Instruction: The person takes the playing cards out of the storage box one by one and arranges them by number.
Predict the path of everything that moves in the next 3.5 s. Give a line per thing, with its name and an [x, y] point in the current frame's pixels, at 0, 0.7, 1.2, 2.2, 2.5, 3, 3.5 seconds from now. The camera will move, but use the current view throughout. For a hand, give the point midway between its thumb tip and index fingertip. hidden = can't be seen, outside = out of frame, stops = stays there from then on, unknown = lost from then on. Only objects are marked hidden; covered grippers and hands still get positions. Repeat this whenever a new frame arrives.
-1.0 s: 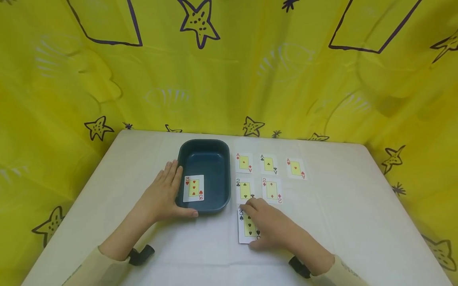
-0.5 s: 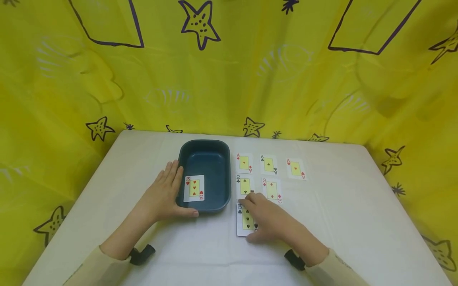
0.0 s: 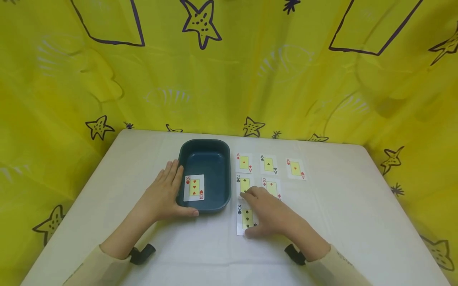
three of hearts playing card: [194, 188] [194, 188] [194, 190] [201, 182] [212, 180] [244, 196] [263, 205]
right hand: [245, 213] [202, 187] [195, 193] [203, 182] [215, 180] [245, 196] [266, 205]

